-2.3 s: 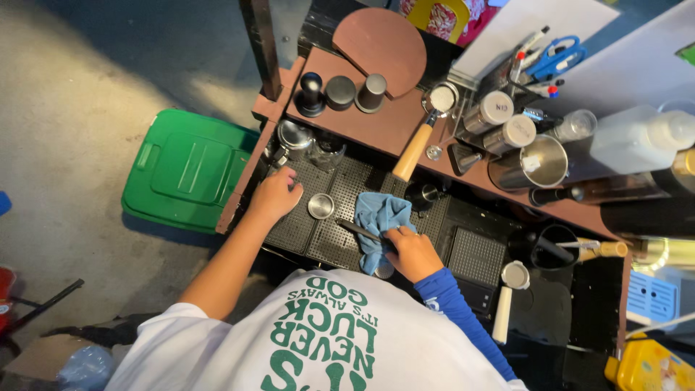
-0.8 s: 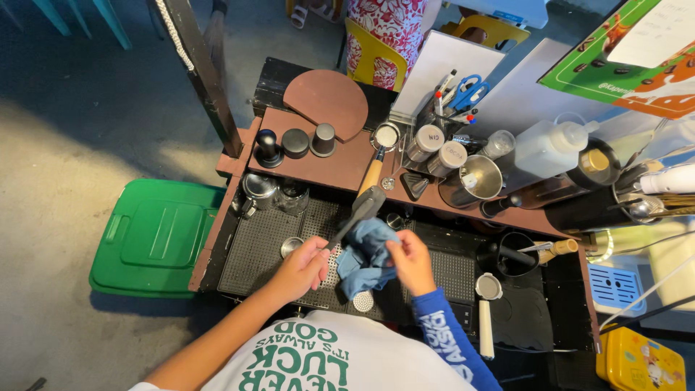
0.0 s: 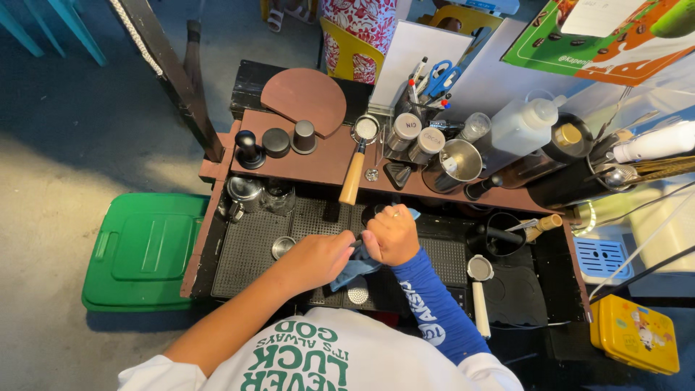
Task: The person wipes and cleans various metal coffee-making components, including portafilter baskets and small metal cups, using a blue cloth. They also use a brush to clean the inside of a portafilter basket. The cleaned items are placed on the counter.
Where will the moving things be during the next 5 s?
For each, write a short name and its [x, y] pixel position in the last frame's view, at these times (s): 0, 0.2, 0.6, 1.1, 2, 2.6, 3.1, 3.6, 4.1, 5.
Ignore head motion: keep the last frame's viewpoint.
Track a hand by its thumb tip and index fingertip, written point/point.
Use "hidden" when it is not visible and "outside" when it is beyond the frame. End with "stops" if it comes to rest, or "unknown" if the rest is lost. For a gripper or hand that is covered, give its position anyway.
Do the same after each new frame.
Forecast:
blue cloth: [356, 266] [358, 265] [362, 261] [373, 257] [381, 212] [395, 232] [384, 229] [381, 231] [378, 231] [333, 236]
black spatula: [356, 243] [359, 245] [350, 255] [350, 253] [356, 239] [360, 229] [379, 186] [403, 183] [337, 213] [185, 201]
left hand: [352, 254]/[343, 248] [351, 257]/[342, 251] [340, 266]/[331, 259] [334, 268]/[332, 257] [355, 240]/[352, 232] [332, 247]/[328, 238] [354, 224]/[354, 227] [378, 238]/[368, 237] [340, 186]/[348, 187] [55, 173]/[116, 167]
right hand: [363, 230]/[375, 235] [370, 227]/[381, 234] [376, 226]/[389, 232] [398, 213]/[406, 223] [419, 177]/[407, 166] [403, 193]/[398, 195] [428, 193]/[395, 182] [405, 193]/[389, 193] [339, 231]/[339, 209] [335, 243]/[341, 229]

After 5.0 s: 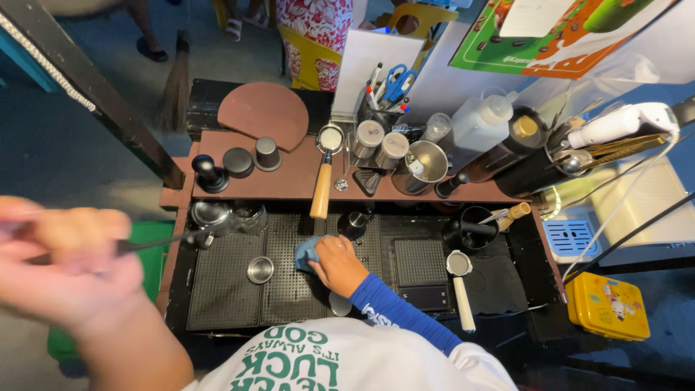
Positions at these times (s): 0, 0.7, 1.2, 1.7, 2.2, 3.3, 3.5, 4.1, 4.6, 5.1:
blue cloth: [308, 253] [316, 267] [316, 267] [316, 267] [316, 267] [301, 269] [303, 271] [323, 260] [317, 279] [320, 287]
black spatula: [136, 245] [588, 189] hidden hidden hidden hidden hidden hidden hidden hidden
metal filter basket: [260, 269] [260, 269] [260, 269] [257, 273] [257, 266] [295, 242] [306, 245] [310, 256] [311, 245] [298, 266]
left hand: outside/[48, 223] [308, 216]/[322, 197] [242, 238]/[250, 235] [262, 287]/[247, 258] [267, 275]/[254, 259] [294, 249]/[298, 235] [305, 265]/[300, 231] [316, 274]/[311, 236] [308, 257]/[313, 233] [295, 244]/[302, 242]
right hand: [310, 262]/[314, 247] [556, 171]/[551, 170] [592, 142]/[581, 155] unknown

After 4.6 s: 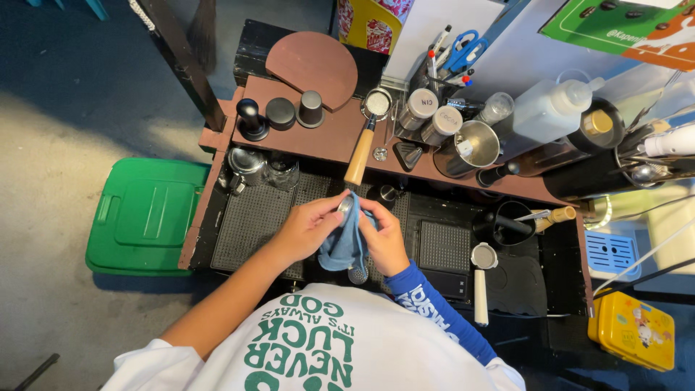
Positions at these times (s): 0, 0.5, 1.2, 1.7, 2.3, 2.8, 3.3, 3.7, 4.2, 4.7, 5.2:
blue cloth: [345, 241] [350, 249] [351, 253] [345, 255] [345, 257] [340, 259] [327, 259] [335, 264] [335, 238] [321, 209] [324, 194]
metal filter basket: [345, 206] [331, 225] [332, 221] [333, 218] [334, 217] [330, 215] [323, 218] [321, 232] [314, 198] [318, 197] [320, 219]
left hand: [341, 218]/[349, 196] [331, 203]/[337, 202] [352, 191]/[337, 219] [316, 168]/[322, 206] [311, 165]/[319, 204] [305, 166]/[319, 203] [286, 169]/[305, 210] [321, 178]/[316, 218] [286, 165]/[300, 191] [299, 179]/[334, 171] [300, 196]/[337, 180]
right hand: [358, 215]/[353, 205] [349, 230]/[347, 224] [344, 236]/[347, 229] [351, 229]/[353, 225] [352, 221]/[354, 218] [347, 226]/[348, 222] [337, 221]/[337, 220] [336, 234]/[336, 230] [352, 209]/[354, 202] [314, 248]/[308, 220] [335, 224]/[327, 191]

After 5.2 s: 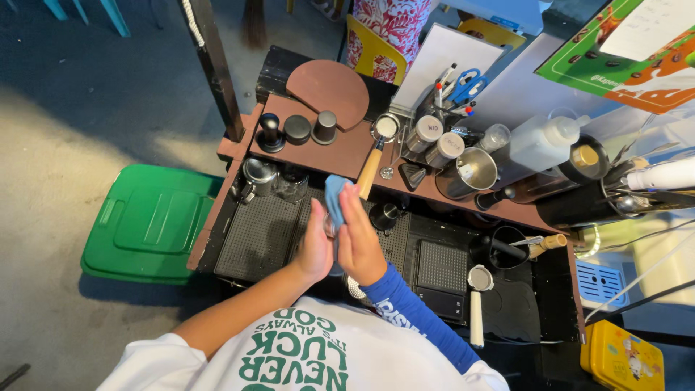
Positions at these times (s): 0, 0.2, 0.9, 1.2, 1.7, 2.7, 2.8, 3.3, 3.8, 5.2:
blue cloth: [336, 201] [338, 204] [340, 254] [369, 238] [321, 242] [326, 239] [327, 241] [339, 238] [331, 239] [345, 240]
metal filter basket: [329, 226] [334, 231] [340, 225] [386, 203] [316, 226] [335, 212] [332, 213] hidden hidden [326, 207]
left hand: [312, 203]/[346, 191] [319, 203]/[348, 200] [323, 219]/[343, 200] [343, 252]/[350, 246] [309, 209]/[321, 215] [328, 211]/[335, 198] [327, 210]/[338, 200] [333, 206]/[337, 199] [321, 200]/[341, 213] [305, 190]/[336, 198]
right hand: [344, 230]/[339, 198] [352, 227]/[344, 198] [350, 236]/[354, 223] [395, 216]/[396, 205] [324, 250]/[324, 237] [345, 229]/[339, 214] [350, 230]/[344, 214] [349, 224]/[348, 210] [345, 243]/[333, 218] [366, 230]/[356, 206]

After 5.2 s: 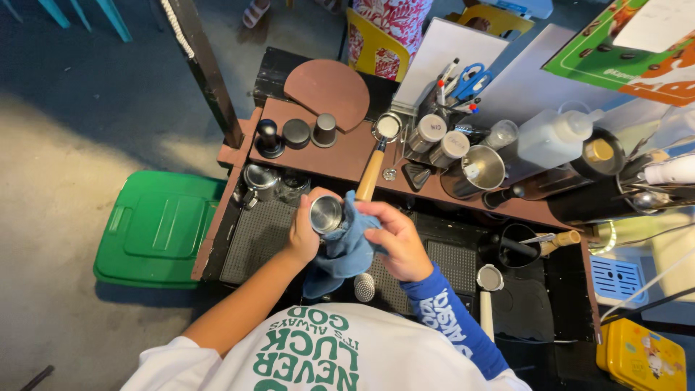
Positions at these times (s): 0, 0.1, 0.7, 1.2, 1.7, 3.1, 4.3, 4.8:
blue cloth: [345, 248] [347, 246] [341, 250] [343, 252] [352, 254] [328, 240] stops
metal filter basket: [326, 214] [326, 217] hidden hidden hidden [315, 176] [351, 155] [351, 155]
left hand: [304, 197]/[337, 204] [304, 197]/[337, 207] [328, 209]/[341, 217] [328, 216]/[335, 229] [346, 228]/[346, 219] [321, 176]/[318, 173] [308, 247]/[292, 236] [318, 254]/[302, 241]
right hand: [366, 237]/[356, 213] [368, 235]/[362, 208] [340, 247]/[335, 234] [347, 232]/[353, 216] [344, 232]/[358, 229] [367, 263]/[371, 247] [359, 291]/[366, 262] [360, 297]/[366, 265]

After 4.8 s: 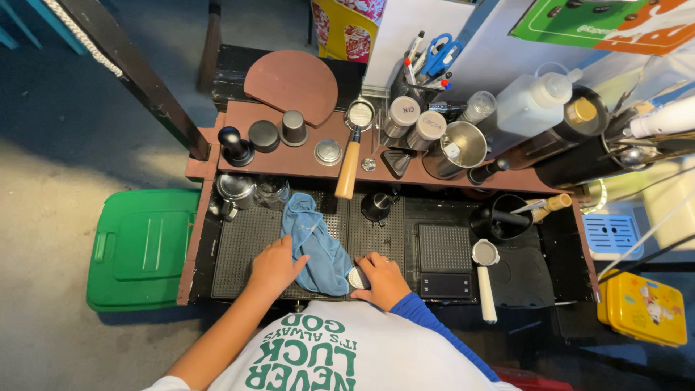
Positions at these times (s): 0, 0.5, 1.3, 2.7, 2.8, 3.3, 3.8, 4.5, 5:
blue cloth: [315, 248] [315, 246] [292, 242] [292, 255] [297, 251] [294, 254] [296, 247] [294, 252] [300, 249]
perforated metal disc: [356, 278] [351, 278] [369, 266] [278, 224] [275, 219] [290, 227] [291, 231] [291, 238] hidden
left hand: [306, 257]/[288, 245] [304, 240]/[301, 241] [273, 243]/[286, 240] [274, 221]/[285, 223] [273, 222]/[278, 221] [293, 232]/[297, 232] [293, 236]/[308, 236] [287, 234]/[299, 239] [293, 244]/[302, 229]
right hand: [355, 295]/[357, 261] [351, 290]/[358, 268] [381, 259]/[382, 253] [330, 238]/[330, 235] [342, 228]/[341, 231] [310, 240]/[312, 222] [304, 232]/[309, 221] [306, 222]/[307, 217] [309, 226]/[309, 215]

